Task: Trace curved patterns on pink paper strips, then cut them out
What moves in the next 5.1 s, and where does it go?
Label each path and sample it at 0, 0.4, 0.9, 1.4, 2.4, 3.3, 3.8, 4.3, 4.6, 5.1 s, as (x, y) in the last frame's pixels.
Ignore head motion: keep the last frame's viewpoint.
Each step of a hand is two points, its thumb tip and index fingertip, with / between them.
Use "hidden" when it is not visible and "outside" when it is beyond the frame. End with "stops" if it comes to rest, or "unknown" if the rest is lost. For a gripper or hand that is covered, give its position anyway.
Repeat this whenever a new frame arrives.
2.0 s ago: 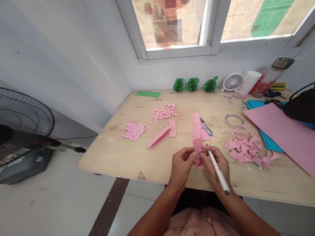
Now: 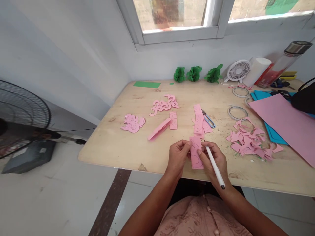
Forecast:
white pen: (215, 167) (215, 166) (215, 167) (216, 166) (217, 165) (219, 163) (222, 162) stops
pink paper strip with curved pattern: (196, 153) (197, 153) (197, 153) (197, 153) (197, 156) (198, 154) (198, 157) (197, 158) (198, 160) (198, 162)
left hand: (194, 141)/(193, 150) (195, 141)/(193, 150) (195, 141)/(193, 150) (194, 141)/(193, 150) (193, 143)/(193, 152) (185, 152)/(187, 145) (191, 162)/(198, 160) (191, 166)/(195, 164) (189, 167)/(196, 166) (189, 171)/(198, 169)

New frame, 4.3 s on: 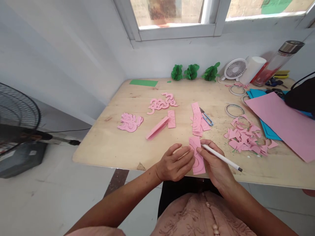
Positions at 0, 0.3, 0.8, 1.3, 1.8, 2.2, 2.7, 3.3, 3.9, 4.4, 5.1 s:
white pen: (221, 157) (221, 158) (222, 160) (228, 164) (224, 163) (221, 167) (215, 168) (216, 168) (205, 168) stops
pink paper strip with curved pattern: (197, 155) (197, 157) (197, 159) (199, 163) (196, 155) (198, 152) (196, 152) (193, 148) (193, 150) (192, 152) (191, 153)
left hand: (190, 163)/(195, 161) (189, 165)/(195, 163) (189, 168)/(198, 166) (191, 173)/(197, 171) (189, 160)/(194, 158) (195, 153)/(197, 154) (193, 154)/(194, 155) (190, 149)/(192, 150) (191, 152)/(190, 154) (187, 158)/(191, 155) (183, 159)/(190, 157)
right hand: (197, 150)/(201, 144) (196, 151)/(200, 145) (196, 152)/(200, 147) (200, 151)/(201, 154) (206, 146)/(203, 144) (207, 152)/(205, 148) (203, 155)/(198, 150) (203, 154)/(199, 149) (198, 157)/(191, 148) (199, 158)/(190, 150) (199, 158)/(190, 151)

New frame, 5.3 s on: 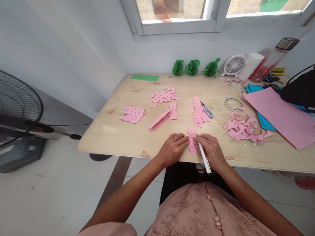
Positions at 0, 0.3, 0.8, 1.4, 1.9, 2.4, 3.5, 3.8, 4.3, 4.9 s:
white pen: (204, 156) (203, 156) (202, 158) (202, 158) (201, 158) (201, 157) (214, 149) (205, 142) (203, 145) (208, 129)
left hand: (184, 146)/(190, 144) (185, 146)/(190, 144) (186, 146)/(190, 141) (186, 146)/(191, 140) (186, 145)/(190, 139) (186, 141)/(188, 141) (189, 146)/(191, 137) stops
right hand: (198, 146)/(191, 139) (196, 146)/(190, 140) (195, 147)/(190, 141) (195, 147)/(191, 143) (195, 147)/(190, 143) (195, 147)/(190, 142) (200, 140)/(195, 134) (193, 135)/(189, 128) (192, 137)/(187, 130) (192, 128)/(192, 127)

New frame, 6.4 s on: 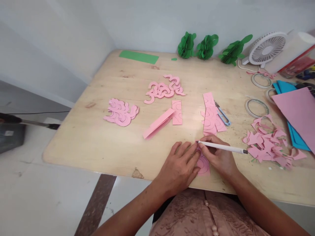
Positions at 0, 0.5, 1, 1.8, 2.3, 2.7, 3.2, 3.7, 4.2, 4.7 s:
white pen: (222, 147) (223, 147) (222, 148) (224, 152) (226, 155) (226, 157) (226, 158) (228, 159) (231, 162) (231, 164)
right hand: (200, 143)/(200, 144) (201, 144)/(201, 144) (201, 144)/(200, 145) (205, 147)/(203, 147) (206, 150)/(205, 150) (206, 151)/(205, 151) (206, 152)/(205, 152) (208, 153)/(207, 152) (210, 155)/(209, 155) (211, 157)/(210, 156)

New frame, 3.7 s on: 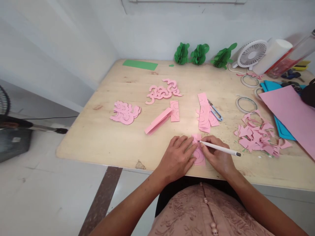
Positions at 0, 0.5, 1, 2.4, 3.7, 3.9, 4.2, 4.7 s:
white pen: (220, 147) (222, 150) (222, 152) (223, 156) (220, 150) (225, 147) (223, 149) (221, 150)
right hand: (202, 144)/(201, 143) (203, 146)/(203, 146) (204, 147)/(204, 147) (204, 150)/(204, 151) stops

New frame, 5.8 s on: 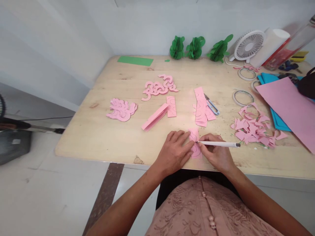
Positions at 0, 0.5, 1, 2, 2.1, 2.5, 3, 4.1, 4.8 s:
white pen: (219, 144) (221, 144) (218, 145) (221, 149) (222, 150) (223, 153) (225, 155) (222, 173) (218, 177)
right hand: (199, 143)/(199, 144) (201, 143)/(200, 143) (200, 144)/(199, 144) (202, 145)/(202, 148) (203, 146)/(202, 148) (203, 148)/(203, 149) (204, 150)/(204, 150) (205, 158)/(198, 152) (204, 159)/(197, 153)

